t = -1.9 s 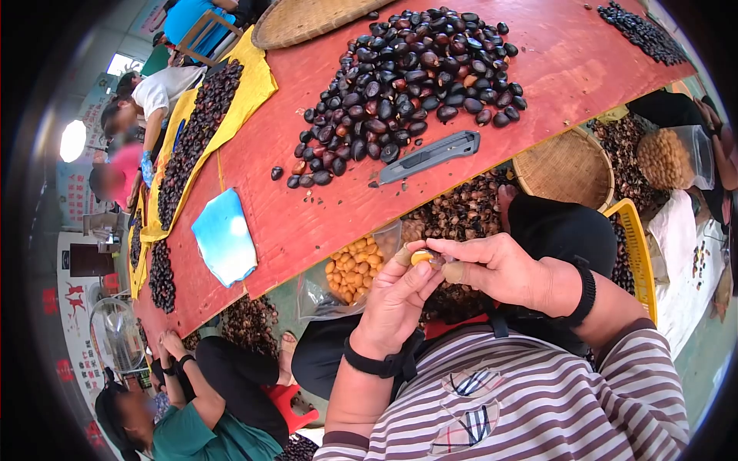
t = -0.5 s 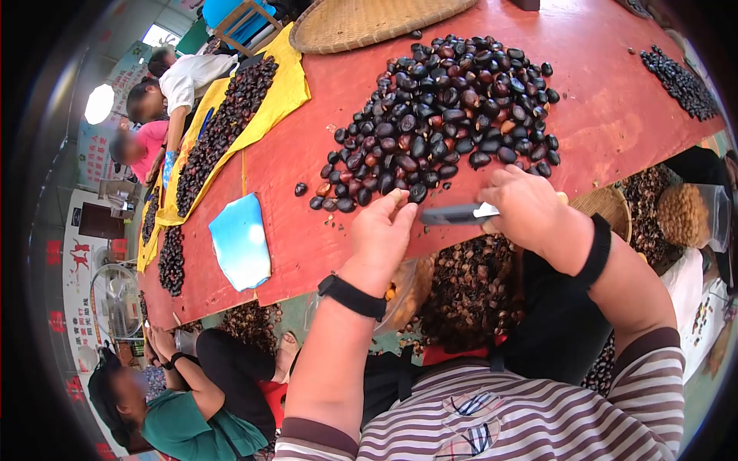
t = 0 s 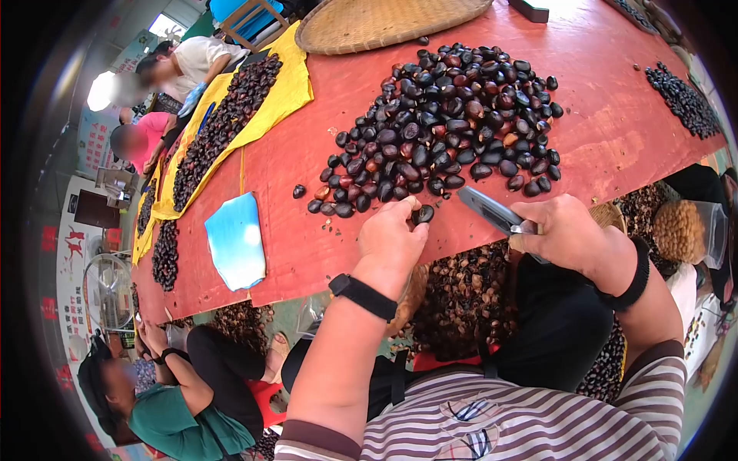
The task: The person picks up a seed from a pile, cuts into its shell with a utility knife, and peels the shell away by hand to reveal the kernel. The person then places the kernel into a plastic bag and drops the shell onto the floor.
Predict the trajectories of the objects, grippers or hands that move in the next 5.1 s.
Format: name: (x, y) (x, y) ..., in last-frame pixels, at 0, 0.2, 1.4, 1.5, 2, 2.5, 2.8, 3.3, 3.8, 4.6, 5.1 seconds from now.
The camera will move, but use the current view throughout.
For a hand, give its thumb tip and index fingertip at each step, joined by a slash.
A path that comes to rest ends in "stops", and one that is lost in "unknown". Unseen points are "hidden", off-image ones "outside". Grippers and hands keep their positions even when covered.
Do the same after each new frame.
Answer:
gray utility knife: (496, 212) (465, 227) (462, 225) (452, 219) (464, 215) stops
small wooden-handled peeling blade: (522, 228) (493, 240) (482, 238) (474, 228) (454, 263) (454, 321) (458, 327) (458, 326) (461, 326) (448, 315) hidden
dark seed with orange kernel: (423, 214) (403, 232) (401, 234) (399, 234) (405, 267) (432, 310) (436, 322) (440, 319) (445, 318) (441, 315) (443, 308)
left hand: (423, 228)/(415, 206) (406, 246)/(398, 224) (405, 247)/(397, 225) (403, 246)/(396, 225) (410, 280)/(405, 251) (435, 326)/(435, 293) unknown
right hand: (518, 242)/(518, 226) (489, 247)/(476, 219) (483, 238)/(473, 219) (472, 234)/(462, 209) (464, 290)/(447, 250) (458, 336)/(438, 299) (460, 341)/(440, 309) (459, 335)/(442, 310) (464, 336)/(448, 309) (457, 325)/(451, 306) (450, 317)/(440, 303)

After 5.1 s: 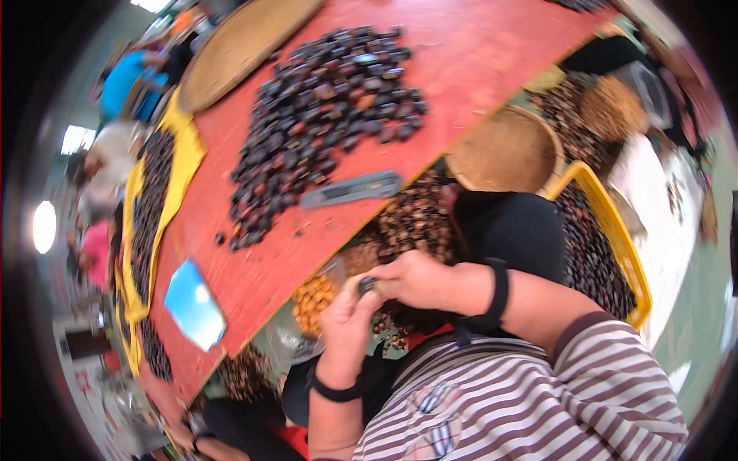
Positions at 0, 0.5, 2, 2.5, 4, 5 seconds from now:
small wooden-handled peeling blade: hidden hidden (379, 278) (358, 308) (411, 311) (391, 325)
dark seed with orange kernel: (367, 285) hidden (357, 295) (348, 308) (372, 319) (382, 329)
left hand: (374, 294)/(374, 277) (373, 307)/(368, 291) (354, 305)/(362, 283) (350, 318)/(358, 297) (376, 329)/(383, 307) (380, 334)/(391, 323)
right hand: (379, 290)/(364, 281) (396, 311)/(389, 306) (391, 287)/(367, 267) (371, 315)/(342, 294) (383, 312)/(375, 309) (399, 337)/(379, 327)

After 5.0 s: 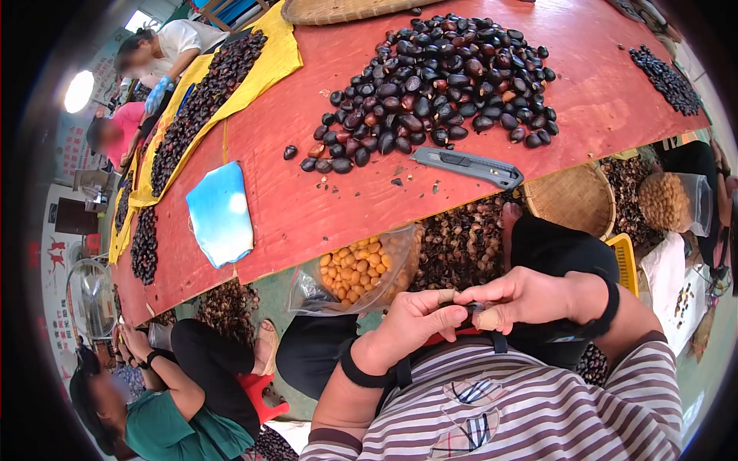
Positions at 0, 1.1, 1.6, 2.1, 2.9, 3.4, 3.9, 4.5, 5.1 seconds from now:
small wooden-handled peeling blade: (476, 308) (502, 308) (499, 307) (491, 301) (470, 289) (457, 280) (493, 224) (498, 172) (467, 233)
dark seed with orange kernel: (464, 309) (453, 295) (454, 292) (454, 288) (447, 286) (455, 303) hidden hidden hidden
dark seed with orange kernel: hidden hidden hidden hidden hidden hidden hidden (390, 145) (425, 228)
left hand: (462, 313)/(470, 306) (465, 298)/(466, 293) (463, 299)/(464, 282) (459, 296)/(464, 284) (453, 300)/(450, 271) (460, 315)/(460, 274) (359, 274)/(353, 256) (391, 157)/(390, 135) (417, 234)/(421, 213)
right hand: (482, 321)/(460, 306) (475, 298)/(459, 292) (476, 296)/(459, 286) (472, 291)/(457, 282) (469, 303)/(454, 275) (469, 289)/(457, 271) (495, 239)/(503, 226) (504, 189)/(497, 161) (476, 248)/(461, 222)

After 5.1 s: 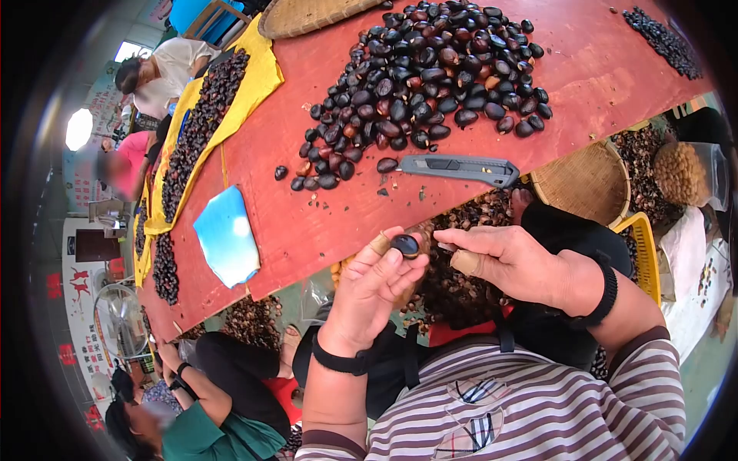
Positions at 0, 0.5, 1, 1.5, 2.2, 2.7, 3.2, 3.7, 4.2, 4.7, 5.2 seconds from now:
small wooden-handled peeling blade: (447, 247) (445, 299) (442, 300) (453, 291) (486, 310) (484, 300) (465, 253) (442, 292) (436, 286) (453, 286) (487, 297)
dark seed with orange kernel: (405, 244) (421, 288) (425, 295) (432, 295) (434, 296) (429, 289) (419, 289) (425, 281) (428, 286) (435, 285) (446, 294)
left hand: (394, 253)/(401, 228) (419, 303)/(420, 270) (429, 307)/(426, 278) (439, 307)/(439, 282) (436, 311)/(431, 280) (424, 300)/(426, 271) (412, 302)/(411, 268) (420, 296)/(416, 264) (429, 296)/(424, 272) (434, 296)/(430, 270) (441, 303)/(444, 280)
right hand: (458, 262)/(441, 235) (449, 313)/(429, 277) (453, 313)/(436, 288) (449, 301)/(436, 287) (458, 292)/(440, 284) (455, 282)/(437, 266) (463, 270)/(458, 249) (443, 306)/(429, 270) (447, 298)/(434, 274) (451, 299)/(437, 278) (461, 285)/(447, 273)

